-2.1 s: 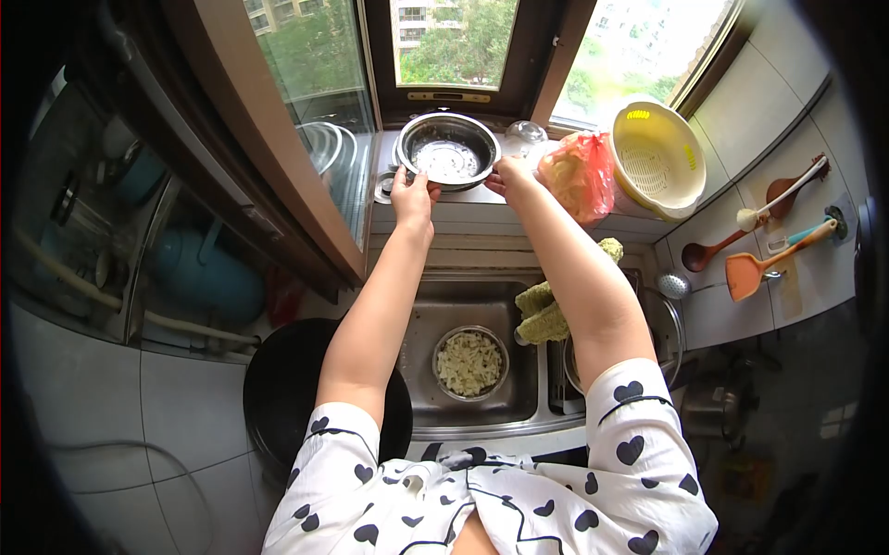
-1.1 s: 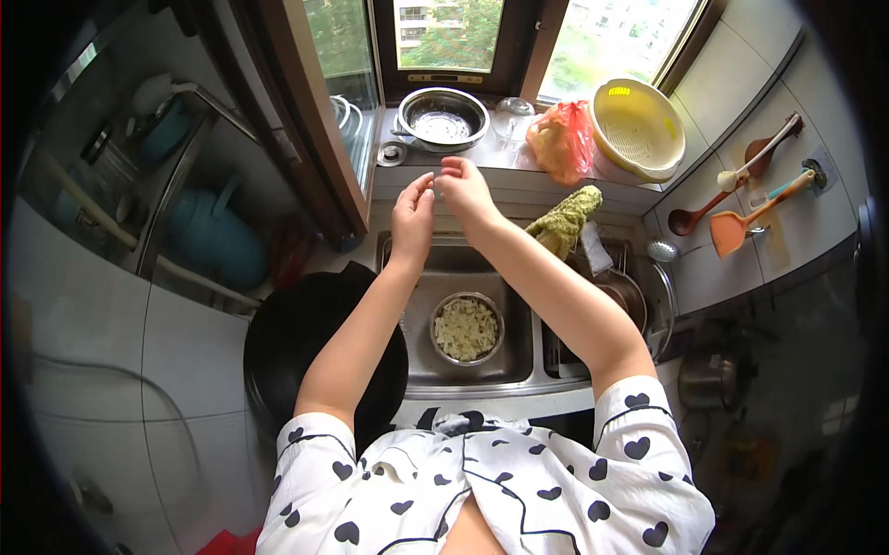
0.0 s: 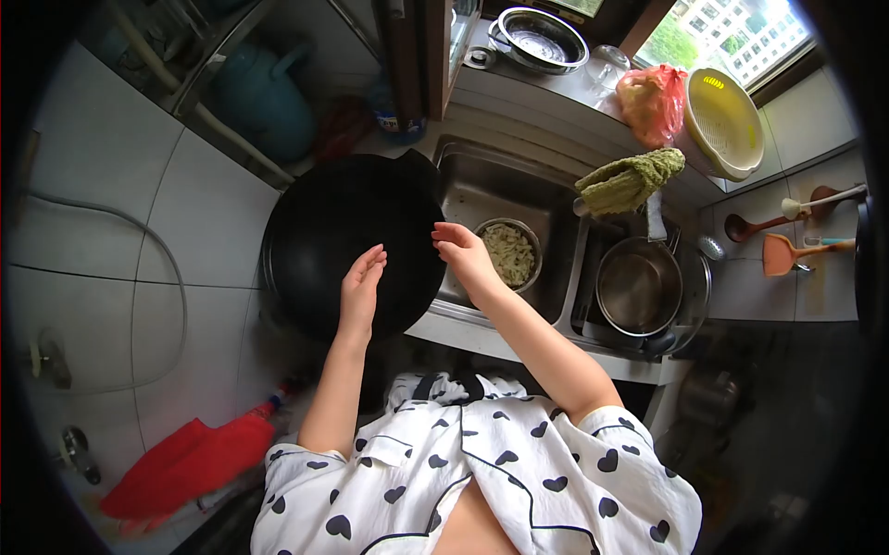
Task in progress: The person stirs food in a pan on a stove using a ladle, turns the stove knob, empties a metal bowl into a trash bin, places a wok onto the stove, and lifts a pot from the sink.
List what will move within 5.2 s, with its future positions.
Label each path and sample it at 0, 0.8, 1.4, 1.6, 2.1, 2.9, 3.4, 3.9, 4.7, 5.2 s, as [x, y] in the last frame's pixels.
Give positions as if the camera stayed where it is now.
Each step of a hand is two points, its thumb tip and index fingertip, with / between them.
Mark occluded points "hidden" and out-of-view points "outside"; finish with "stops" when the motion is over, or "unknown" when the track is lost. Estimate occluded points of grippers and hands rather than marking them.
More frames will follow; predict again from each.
large black wok: [353, 247] [356, 251] [362, 250] [367, 251] [404, 268] [501, 331] [558, 432] [583, 476] [571, 531] outside
left hand: [379, 264]/[382, 247] [272, 304]/[260, 290] [266, 304]/[269, 302] [267, 300]/[273, 296] [288, 273]/[294, 278] [402, 261]/[400, 271] [538, 378]/[529, 385] [632, 425]/[626, 422] [646, 507]/[649, 498] outside
right hand: [439, 244]/[434, 226] [425, 171]/[431, 155] [442, 183]/[449, 173] [454, 193]/[457, 184] [508, 246]/[512, 238] [606, 397]/[611, 386] [610, 505]/[618, 496] [580, 550]/[589, 546] outside outside

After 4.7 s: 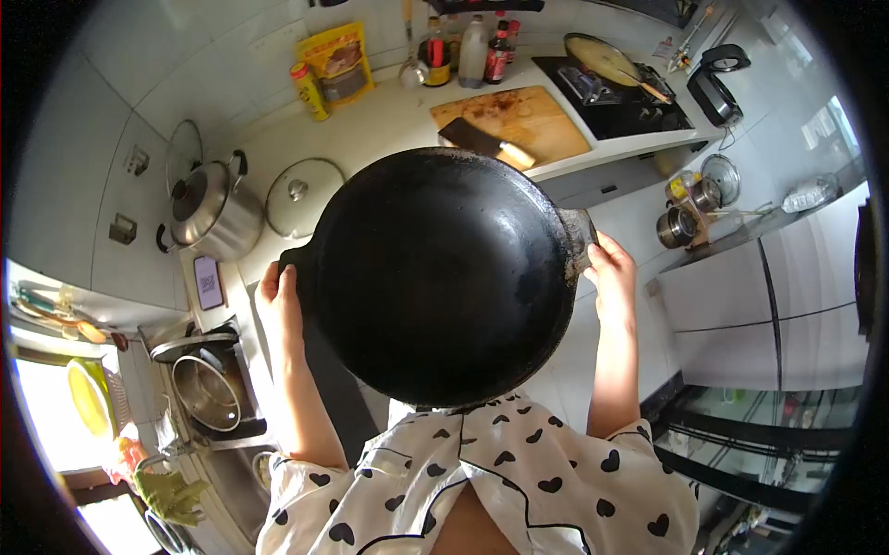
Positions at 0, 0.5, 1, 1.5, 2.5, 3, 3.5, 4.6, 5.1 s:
large black wok: [443, 276] [610, 210] [669, 182] [681, 125] [716, 128] [702, 101] [683, 88] [657, 73] [656, 72]
left hand: [289, 263]/[286, 260] [484, 176]/[485, 187] [593, 124]/[592, 128] [611, 72]/[603, 70] [677, 99]/[662, 96] [669, 76]/[659, 70] [654, 67]/[648, 64] [630, 64]/[619, 61] [631, 61]/[620, 57]
right hand: [592, 244]/[589, 228] [698, 205]/[695, 193] [733, 204]/[732, 198] [736, 154]/[735, 150] [751, 136]/[749, 133] [737, 112]/[735, 111] [713, 92]/[710, 90] [685, 73]/[682, 70] [682, 72]/[679, 70]

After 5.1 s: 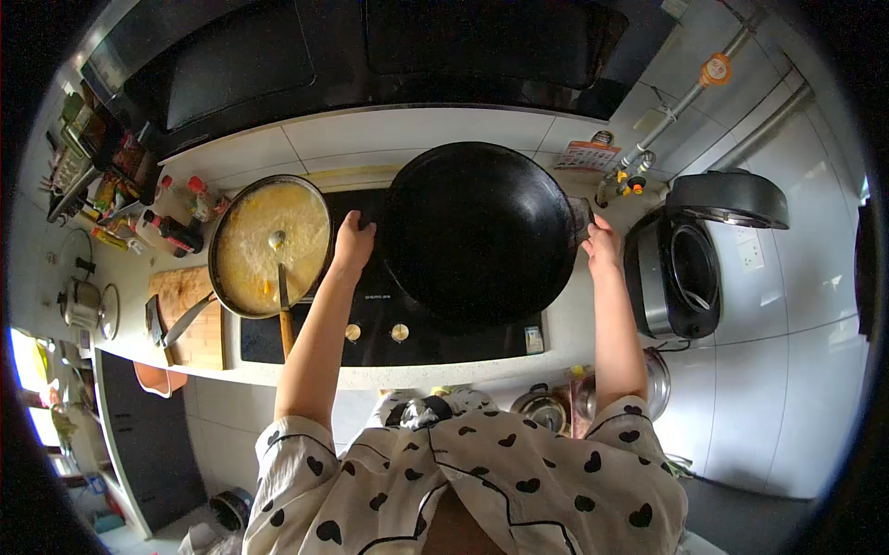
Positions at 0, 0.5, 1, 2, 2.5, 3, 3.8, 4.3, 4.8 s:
left hand: [372, 223]/[357, 211] [378, 224]/[358, 209] [380, 223]/[359, 204] [363, 309]/[396, 288] [237, 386]/[263, 362] [166, 396]/[181, 376] [96, 375]/[105, 359] [81, 411]/[85, 399] [75, 432]/[76, 422]
right hand: [589, 225]/[592, 214] [589, 222]/[591, 212] [589, 226]/[593, 216] [412, 313]/[409, 287] [262, 396]/[270, 364] [186, 397]/[194, 375] [100, 361]/[105, 354] [82, 398]/[87, 396] [73, 419]/[77, 416]

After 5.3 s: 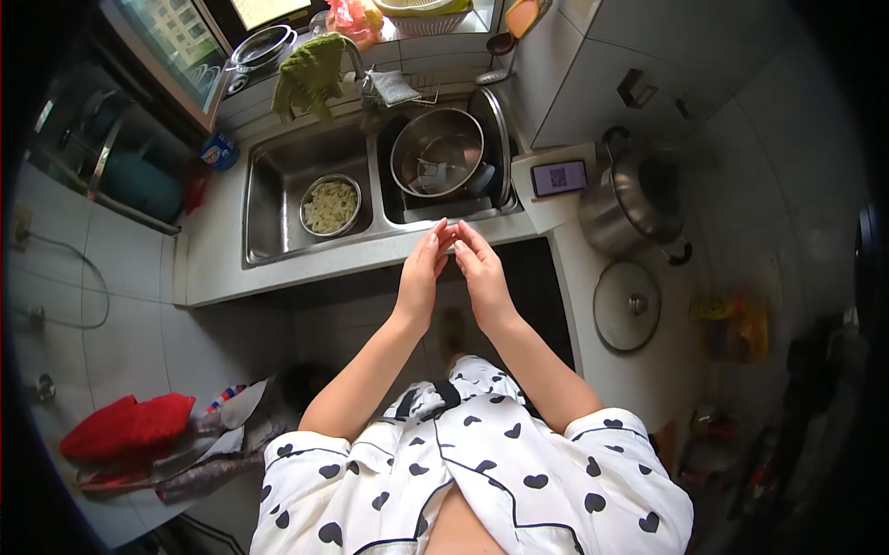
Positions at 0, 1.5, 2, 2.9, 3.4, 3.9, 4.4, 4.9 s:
steel pot with black handles: [438, 153] [439, 154] [439, 155] [433, 173] [446, 195] [501, 328] [529, 510] outside
left hand: [431, 236]/[445, 222] [390, 125]/[394, 129] [392, 130]/[393, 133] [367, 137]/[376, 147] [376, 125]/[386, 136] [441, 196]/[450, 208] [537, 409]/[534, 419] [621, 513]/[612, 513]
right hand: [459, 244]/[460, 225] [484, 174]/[495, 184] [486, 167]/[488, 173] [516, 182]/[509, 188] [554, 238]/[549, 235] [590, 408]/[587, 394] outside/[573, 550] outside

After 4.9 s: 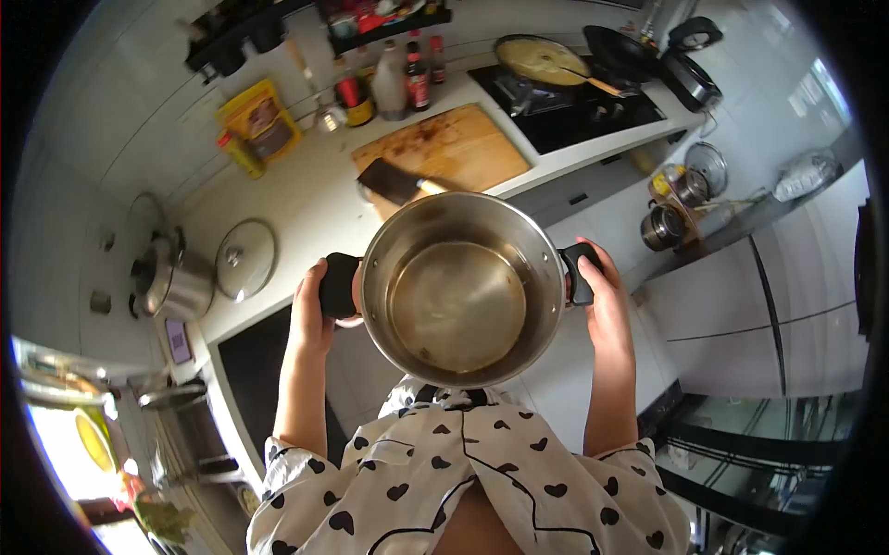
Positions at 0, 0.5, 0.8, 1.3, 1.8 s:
steel pot with black handles: [463, 289] [562, 165] [605, 144] [679, 142] [692, 127]
left hand: [318, 263]/[339, 262] [449, 119]/[459, 129] [504, 99]/[510, 109] [598, 104]/[599, 113] [633, 91]/[631, 100]
right hand: [581, 259]/[580, 240] [649, 175]/[649, 168] [675, 154]/[673, 149] [723, 142]/[719, 137] [728, 133]/[724, 130]

